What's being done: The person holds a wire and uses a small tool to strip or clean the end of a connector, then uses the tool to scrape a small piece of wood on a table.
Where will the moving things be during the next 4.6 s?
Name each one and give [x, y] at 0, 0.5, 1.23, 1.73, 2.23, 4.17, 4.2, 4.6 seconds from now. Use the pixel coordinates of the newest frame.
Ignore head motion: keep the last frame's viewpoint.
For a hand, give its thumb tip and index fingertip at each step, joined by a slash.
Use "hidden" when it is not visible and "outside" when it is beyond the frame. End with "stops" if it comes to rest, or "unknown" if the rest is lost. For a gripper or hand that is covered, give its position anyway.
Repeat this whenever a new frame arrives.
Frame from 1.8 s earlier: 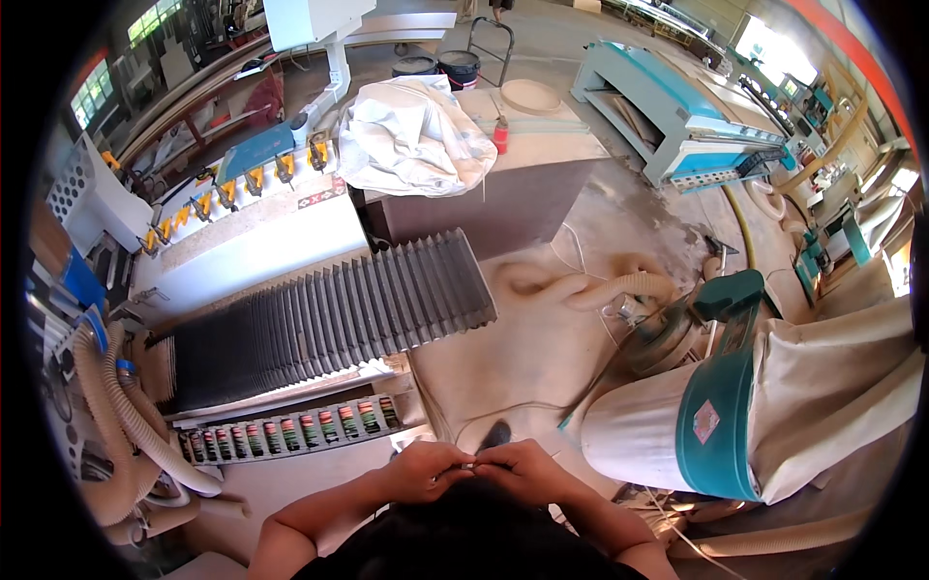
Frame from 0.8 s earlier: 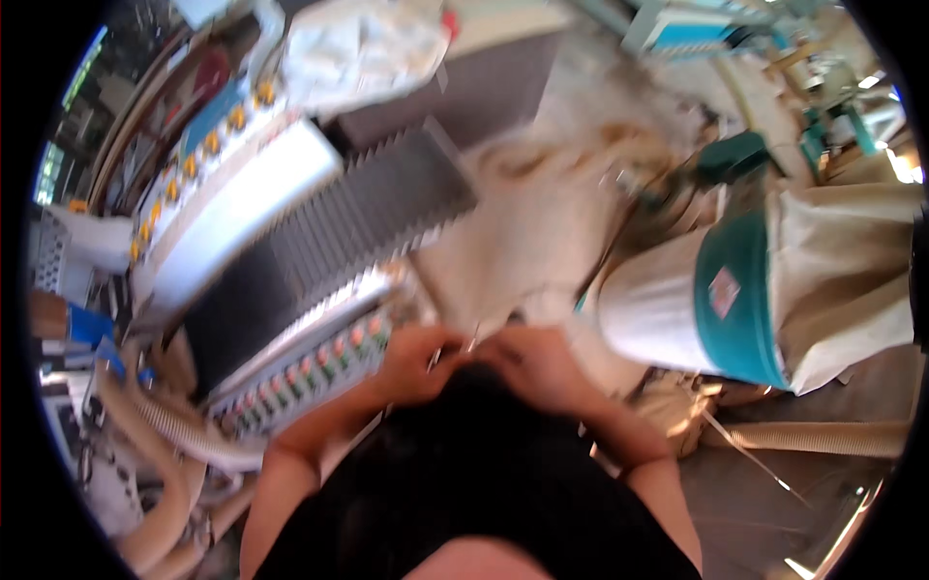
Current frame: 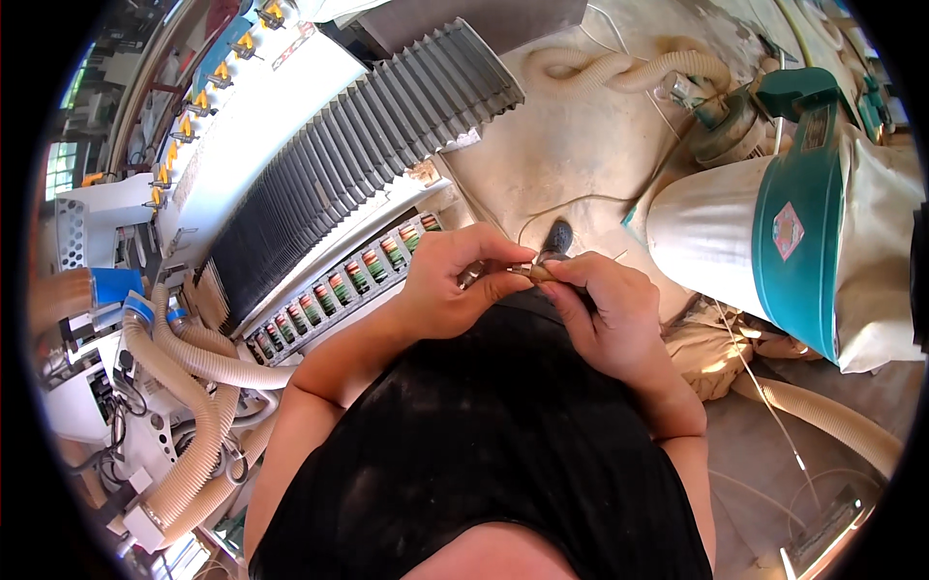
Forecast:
thin tan flexible tube: [541, 273] [558, 278] [563, 289] [559, 286] [467, 222] [684, 117] [686, 112] [691, 28]
left hand: [523, 281]/[527, 254] [528, 292]/[537, 268] [529, 284]/[540, 255] [555, 317]/[568, 286] [464, 251]/[467, 286] [682, 145]/[664, 157] [688, 137]/[671, 148] [689, 35]/[678, 38]
right hand: [548, 287]/[551, 271] [560, 289]/[563, 276] [563, 298]/[560, 282] [545, 300]/[550, 274] [379, 328]/[382, 341] unknown

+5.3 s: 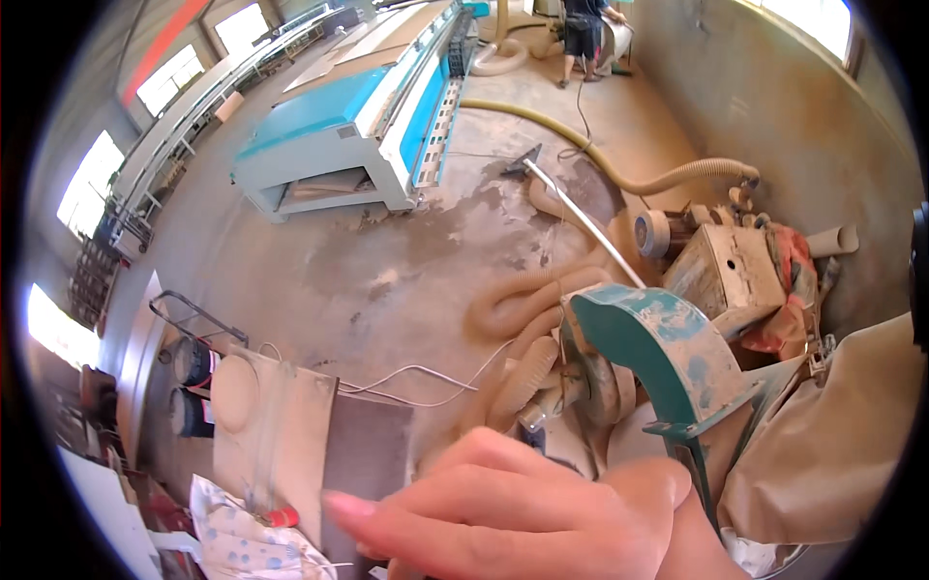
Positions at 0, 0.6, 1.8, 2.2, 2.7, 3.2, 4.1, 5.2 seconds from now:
thin tan flexible tube: [478, 518] [441, 446] hidden hidden [401, 455] [403, 484] [411, 484] [374, 516]
small metal connector: hidden hidden hidden hidden [381, 462] [388, 484] [378, 487] hidden
left hand: [437, 499]/[448, 496] [444, 467]/[444, 482] [387, 463]/[394, 451] [381, 465]/[392, 465] [379, 467]/[379, 454] [392, 493]/[386, 481] [363, 489]/[381, 473] [378, 505]/[375, 500]
right hand: [430, 565]/[340, 530] outside [375, 459]/[372, 459] [405, 430]/[397, 415] [411, 459]/[406, 448] [416, 487]/[403, 474] [421, 495]/[416, 478] outside

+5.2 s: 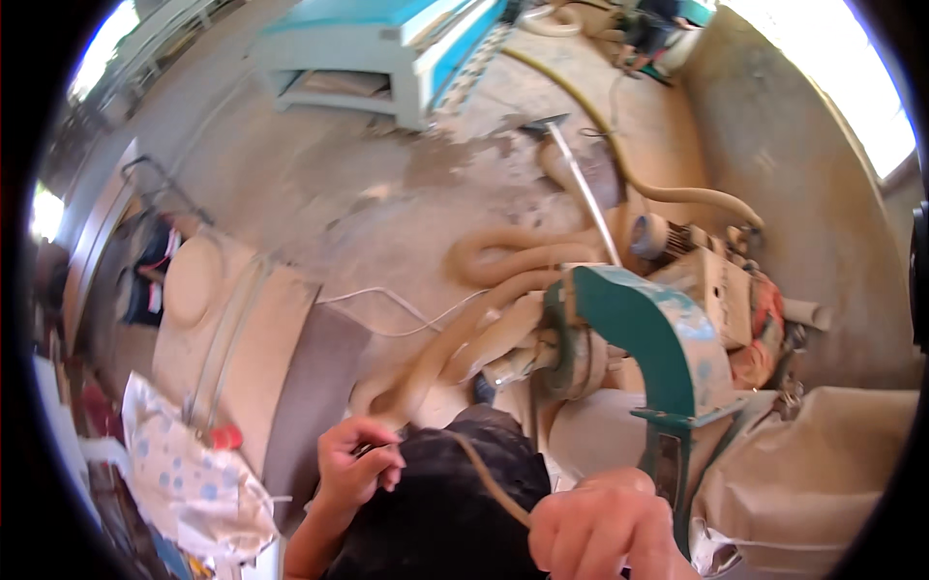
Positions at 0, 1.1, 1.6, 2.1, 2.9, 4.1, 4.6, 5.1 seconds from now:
thin tan flexible tube: [491, 481] [430, 421] [419, 423] [427, 445] [527, 391] hidden hidden [427, 417]
small metal connector: hidden [387, 405] [398, 416] [412, 445] [414, 457] hidden [429, 417] [411, 416]
left hand: [388, 448]/[387, 441] [383, 415]/[394, 399] [385, 419]/[404, 406] [417, 448]/[416, 432] [421, 467]/[421, 454] [423, 432]/[421, 430] [442, 429]/[443, 418] [416, 427]/[413, 410]
right hand: outside [439, 433]/[420, 405] [428, 437]/[433, 428] [442, 452]/[449, 445] [470, 472]/[473, 465] [440, 453]/[438, 442] [460, 433]/[469, 424] [435, 429]/[418, 411]

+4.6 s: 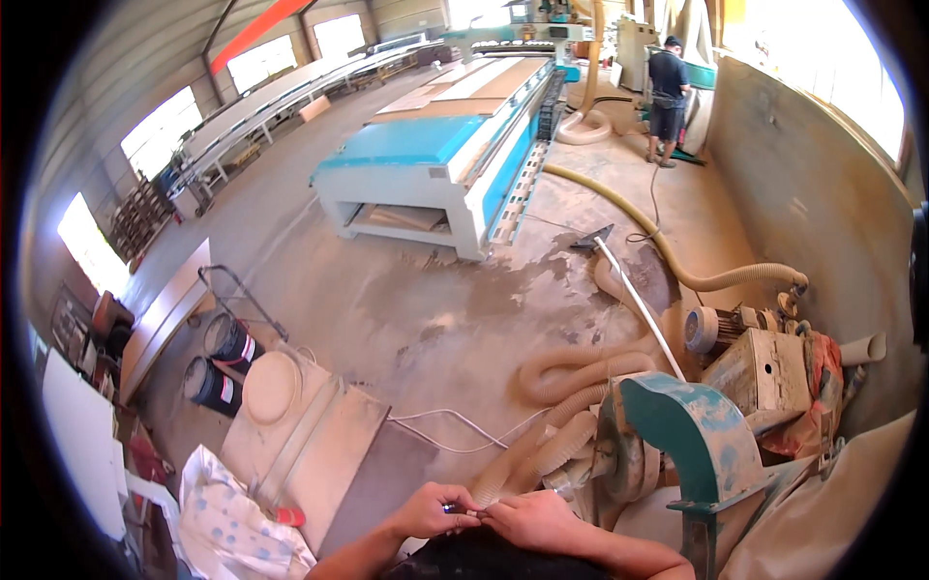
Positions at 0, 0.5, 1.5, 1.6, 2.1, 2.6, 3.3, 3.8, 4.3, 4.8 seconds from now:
thin tan flexible tube: hidden [463, 510] [419, 477] [415, 473] [457, 465] [445, 436] [433, 440] [446, 440] [430, 440] [462, 421]
small metal connector: [467, 512] [452, 510] [390, 484] [398, 473] [448, 472] [438, 498] [440, 490] [441, 498] [425, 492] [433, 493]
left hand: [477, 521]/[479, 514] [455, 518]/[454, 506] [391, 488]/[391, 476] [402, 477]/[400, 465] [458, 475]/[445, 468] [450, 500]/[435, 492] [446, 498]/[428, 484] [452, 507]/[432, 489] [435, 499]/[424, 485] [447, 501]/[430, 484]
right hand: [490, 524]/[499, 518] [469, 519]/[457, 506] [409, 494]/[407, 488] [419, 478]/[414, 470] [468, 469]/[463, 458] [466, 482]/[461, 476] [456, 482]/[442, 475] [460, 494]/[450, 486] [453, 488]/[431, 470] [452, 488]/[434, 474]

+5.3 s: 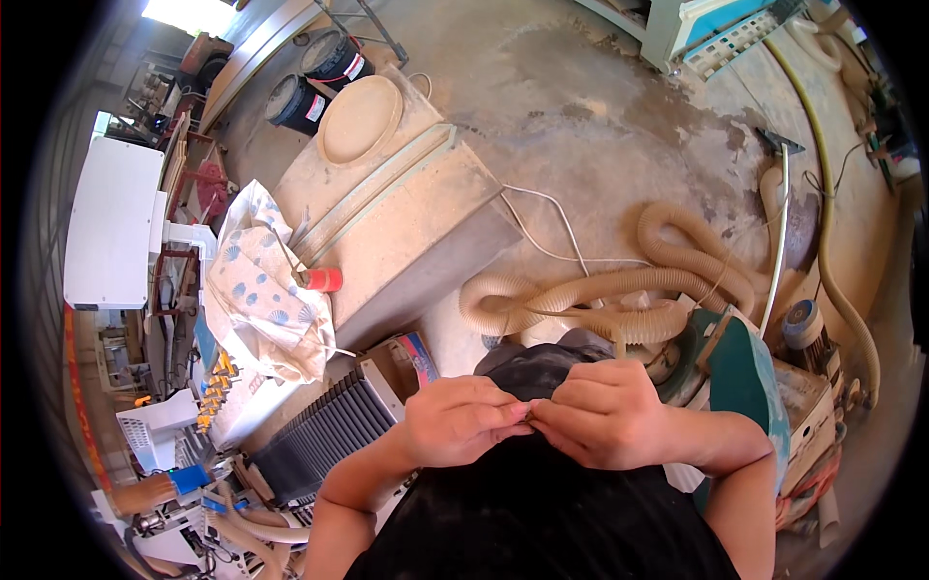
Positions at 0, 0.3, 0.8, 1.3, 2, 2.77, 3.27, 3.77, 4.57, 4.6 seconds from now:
thin tan flexible tube: [613, 325] [621, 326] [530, 389] [490, 367] [345, 415] [359, 542] outside outside [342, 562] [341, 562]
small metal connector: [525, 418] [519, 407] [508, 389] hidden hidden hidden hidden hidden hidden hidden
left hand: [531, 426]/[526, 406] [528, 428]/[523, 409] [515, 399]/[509, 382] [472, 368]/[481, 361] [346, 431]/[367, 436] [365, 547]/[363, 535] outside outside [347, 575]/[350, 573] [344, 573]/[347, 570]
right hand: [550, 422]/[547, 410] [550, 422]/[546, 412] [535, 406]/[530, 388] [502, 372]/[488, 361] [297, 414]/[305, 413] outside [341, 570]/[335, 570] [321, 465]/[317, 462] [327, 457]/[324, 449] [326, 458]/[323, 451]

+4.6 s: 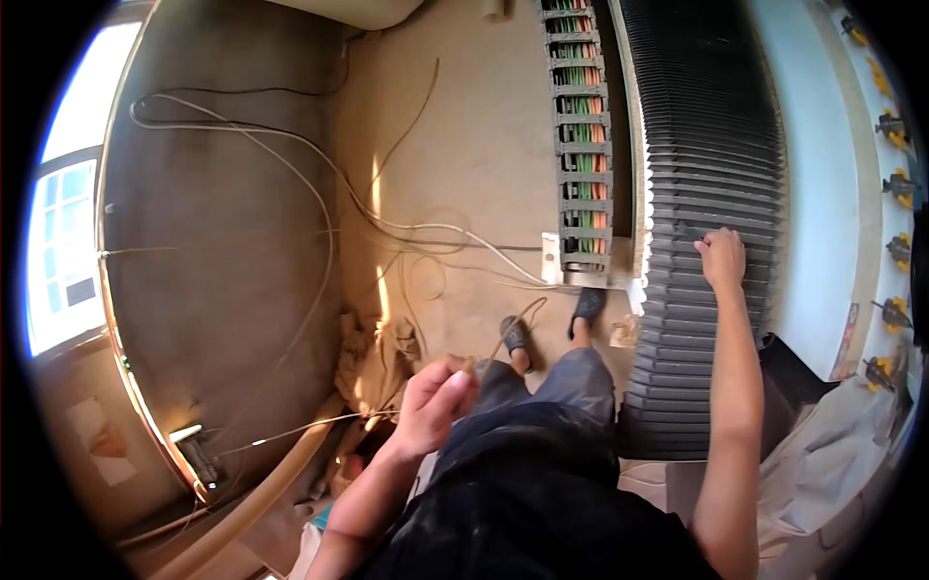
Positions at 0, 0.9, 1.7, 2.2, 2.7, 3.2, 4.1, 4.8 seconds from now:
thin tan flexible tube: [493, 352] [569, 425] [631, 550] [697, 530] stops
flat steel utility blade: [694, 242] [631, 457] [645, 579] [685, 562] [698, 552] stops
left hand: [458, 376]/[470, 388] [558, 431]/[556, 433] [690, 557]/[687, 552] [698, 542]/[699, 540] [695, 543]/[697, 544] stops
right hand: [691, 247]/[702, 246] [611, 462]/[617, 454] [635, 574]/[633, 573] [673, 560]/[673, 560] [684, 552]/[683, 554] stops

